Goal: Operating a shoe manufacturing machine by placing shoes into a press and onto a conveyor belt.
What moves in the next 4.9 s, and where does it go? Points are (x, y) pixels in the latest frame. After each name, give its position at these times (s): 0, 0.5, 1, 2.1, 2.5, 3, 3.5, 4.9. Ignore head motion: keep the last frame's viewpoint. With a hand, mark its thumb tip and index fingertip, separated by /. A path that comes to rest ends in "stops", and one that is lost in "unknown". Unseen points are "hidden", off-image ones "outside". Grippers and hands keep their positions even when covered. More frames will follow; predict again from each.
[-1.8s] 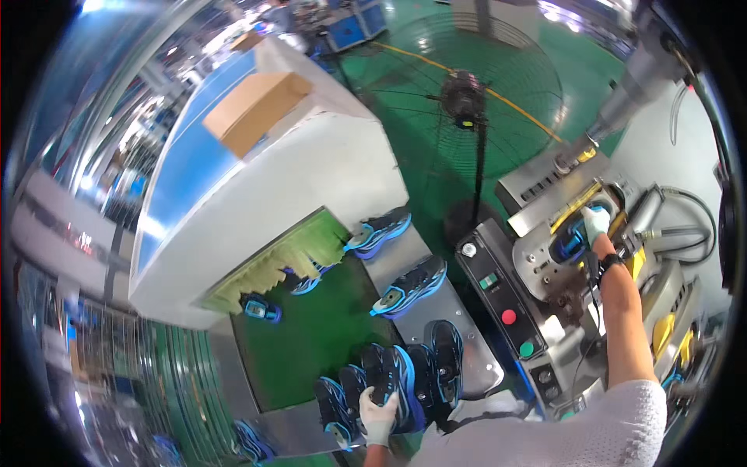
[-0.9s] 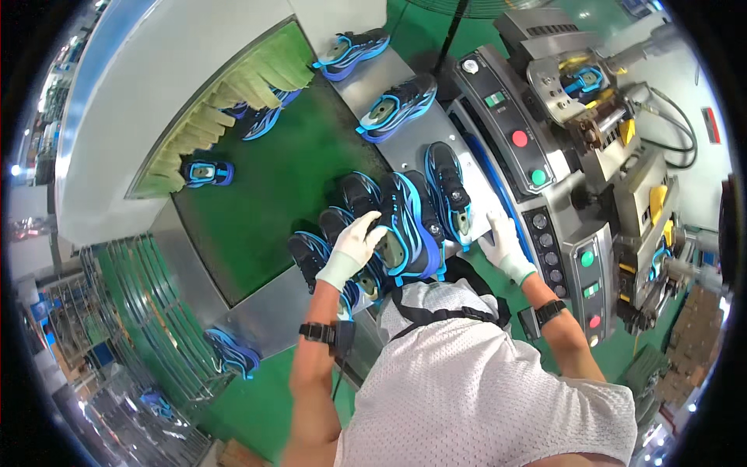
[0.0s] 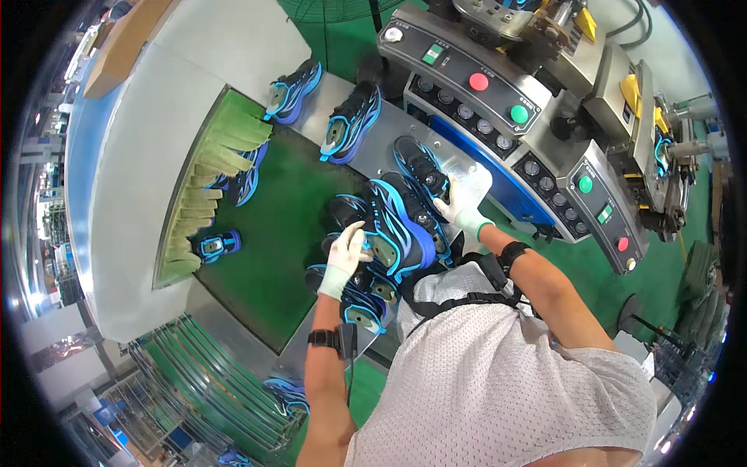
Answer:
black and blue sneaker: (397, 229) (390, 231) (406, 226) (613, 406) (630, 406) stops
black and blue sneaker: (424, 173) (419, 172) (503, 226) (564, 446) (593, 447) stops
black and blue sneaker: (249, 175) (249, 175) (249, 175) (249, 175) (249, 175) (249, 175) (249, 175) (433, 181)
left hand: (362, 232)/(366, 226) (377, 230)/(352, 230) (380, 233)/(355, 219) (605, 397)/(624, 394) (608, 389)/(624, 380) (386, 248)/(374, 234) (274, 266)/(258, 270) (478, 197)/(474, 194)
right hand: (436, 200)/(449, 176) (424, 201)/(437, 181) (499, 236)/(499, 231) (566, 436)/(554, 446) (592, 442)/(588, 454) (541, 295)/(542, 282) (533, 271)/(535, 263) (459, 243)/(472, 201)

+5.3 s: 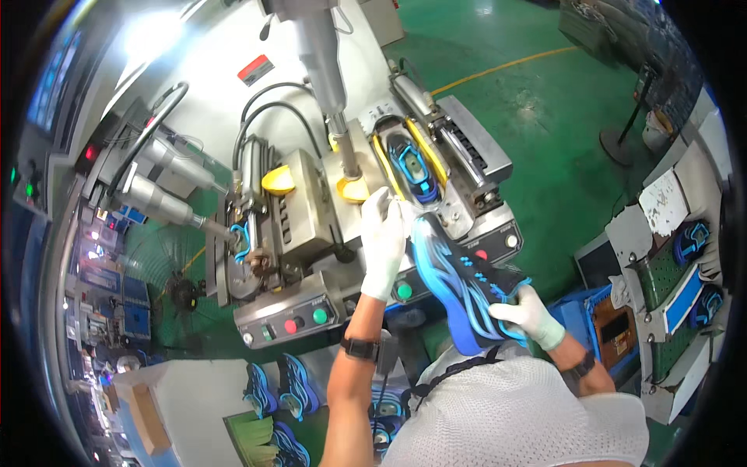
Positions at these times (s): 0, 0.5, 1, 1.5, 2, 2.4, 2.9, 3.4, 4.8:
black and blue sneaker: (412, 167) (412, 169) (388, 287) (373, 363) (364, 360) (358, 362) stops
black and blue sneaker: (469, 284) (537, 260) (427, 177) (414, 158) (399, 162) stops
black and blue sneaker: hidden hidden (290, 445) (290, 445) (290, 445) (290, 445) (290, 445) (299, 449) (332, 331)
left hand: (395, 205)/(384, 191) (415, 171)/(395, 165) (368, 322)/(363, 307) (387, 377)/(367, 384) (385, 379)/(370, 376) (335, 421)/(325, 429) (362, 415)/(350, 421) (302, 450)/(289, 454) (247, 293)/(230, 281)
right hand: (492, 312)/(489, 296) (549, 296)/(545, 284) (443, 169)/(439, 172) (410, 153)/(423, 153) (407, 281)/(392, 263) (386, 405)/(368, 379) (400, 408)/(384, 387) (369, 393)/(348, 368) (362, 343)/(359, 329)

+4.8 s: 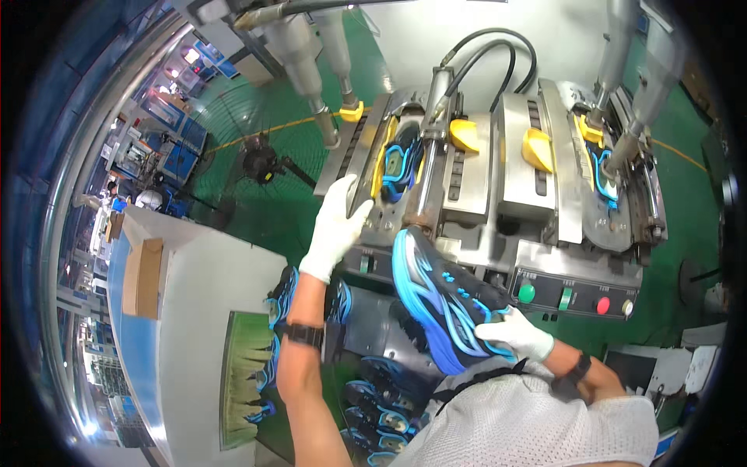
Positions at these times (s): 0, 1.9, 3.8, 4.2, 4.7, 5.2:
black and blue sneaker: (400, 161) (394, 334) (597, 409) hidden hidden hidden
black and blue sneaker: (409, 325) (409, 325) (604, 439) hidden hidden hidden
black and blue sneaker: (449, 304) (415, 154) hidden hidden hidden (382, 144)
left hand: (370, 207)/(352, 179) (426, 343)/(392, 351) (557, 416)/(560, 398) (659, 417)/(677, 395) (607, 391)/(611, 379) (320, 404)/(317, 404)
right hand: (475, 334)/(470, 314) (411, 148)/(413, 148) (594, 449)/(597, 440) unknown

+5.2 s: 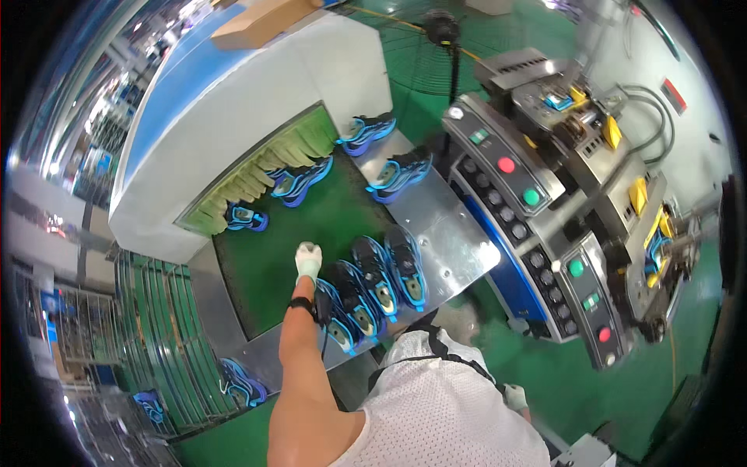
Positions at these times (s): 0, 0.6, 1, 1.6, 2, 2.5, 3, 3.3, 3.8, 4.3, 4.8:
black and blue sneaker: (656, 251) (656, 251) (656, 251) (656, 251) (656, 251) (634, 255) (626, 258) (535, 268) (455, 233) (460, 242) (460, 242)
black and blue sneaker: (303, 180) (315, 190) (326, 226) (400, 215) (589, 268) (608, 384) (645, 315) (635, 260) (636, 256) (657, 258) (657, 258)
left hand: (318, 245)/(313, 244) (311, 183)/(301, 172) (326, 223)/(313, 210) (399, 211)/(400, 187) (614, 223)/(617, 221) (630, 268)/(632, 237) (609, 248)/(607, 237) (504, 269)/(503, 254) (462, 267)/(440, 247) (347, 220)/(347, 209) (292, 182)/(290, 170)
right hand: (502, 384)/(502, 386) (527, 346)/(528, 348) (496, 334)/(505, 334) (462, 239)/(434, 247) (590, 310)/(582, 289) (600, 405)/(597, 398) (637, 336)/(637, 334) (636, 258)/(635, 263) (634, 257)/(643, 253) (557, 301)/(574, 273) (549, 404)/(559, 404)

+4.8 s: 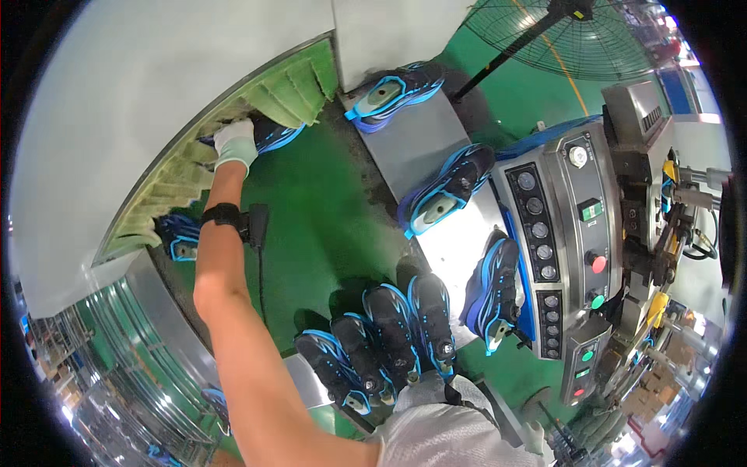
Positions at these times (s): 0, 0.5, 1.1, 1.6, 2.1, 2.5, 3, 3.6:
black and blue sneaker: (668, 201) (668, 201) (668, 201) (668, 201) (668, 206) (617, 290) (493, 272) (523, 316)
black and blue sneaker: (259, 137) (319, 240) (492, 362) (614, 345) (595, 343) (663, 255) (623, 180) (663, 210)
left hand: (252, 150)/(247, 126) (320, 256)/(299, 236) (477, 373)/(497, 337) (644, 201)/(650, 165) (654, 187)/(657, 155) (575, 282)/(571, 247) (475, 297)/(457, 278) (657, 169)/(659, 123)
right hand: (523, 423)/(528, 419) (512, 383)/(520, 372) (534, 359)/(512, 350) (613, 387)/(617, 350) (596, 386)/(602, 361) (668, 260)/(664, 245) (626, 167)/(624, 167) unknown

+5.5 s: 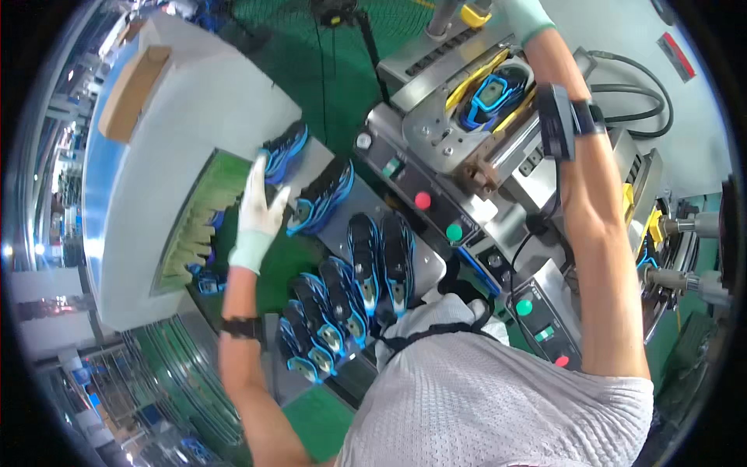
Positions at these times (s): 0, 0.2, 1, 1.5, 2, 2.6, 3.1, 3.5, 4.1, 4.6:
black and blue sneaker: (398, 260) (398, 260) (405, 245) (462, 379) outside outside hidden hidden hidden hidden
black and blue sneaker: (364, 262) (364, 262) (374, 240) (442, 339) outside outside hidden hidden hidden hidden
black and blue sneaker: (209, 280) (209, 280) (209, 280) (209, 280) (209, 280) (209, 280) (209, 280) (209, 280) (209, 280) (233, 276)
left hand: (292, 177)/(268, 144) (306, 279)/(285, 265) (395, 271)/(372, 251) (408, 345)/(416, 316) outside/(515, 458) outside outside outside (216, 270)/(201, 268) (217, 277)/(216, 275)
right hand: outside (436, 127)/(468, 77) (406, 264)/(426, 243) (460, 383)/(485, 373) outside outside (489, 382)/(504, 372) (454, 342)/(463, 327) (484, 394)/(499, 374) (367, 307)/(374, 285)

